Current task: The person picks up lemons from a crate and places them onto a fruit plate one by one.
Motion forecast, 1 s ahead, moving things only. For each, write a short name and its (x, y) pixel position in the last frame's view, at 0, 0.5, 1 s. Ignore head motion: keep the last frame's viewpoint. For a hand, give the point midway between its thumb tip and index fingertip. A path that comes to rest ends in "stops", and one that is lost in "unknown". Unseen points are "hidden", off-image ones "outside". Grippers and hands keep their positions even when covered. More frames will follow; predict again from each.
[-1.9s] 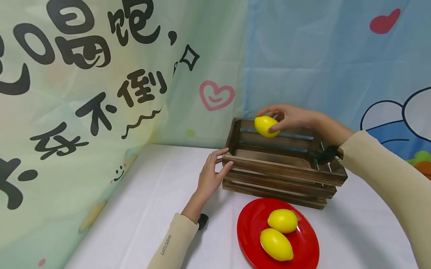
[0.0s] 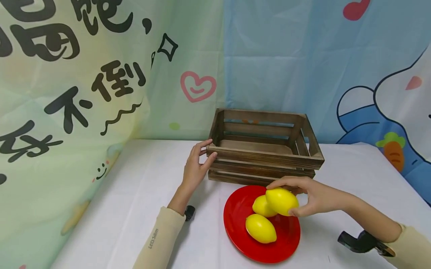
yellow lemon: (282, 201) (284, 221) (282, 226)
right hand: (284, 198) (286, 215) (284, 220)

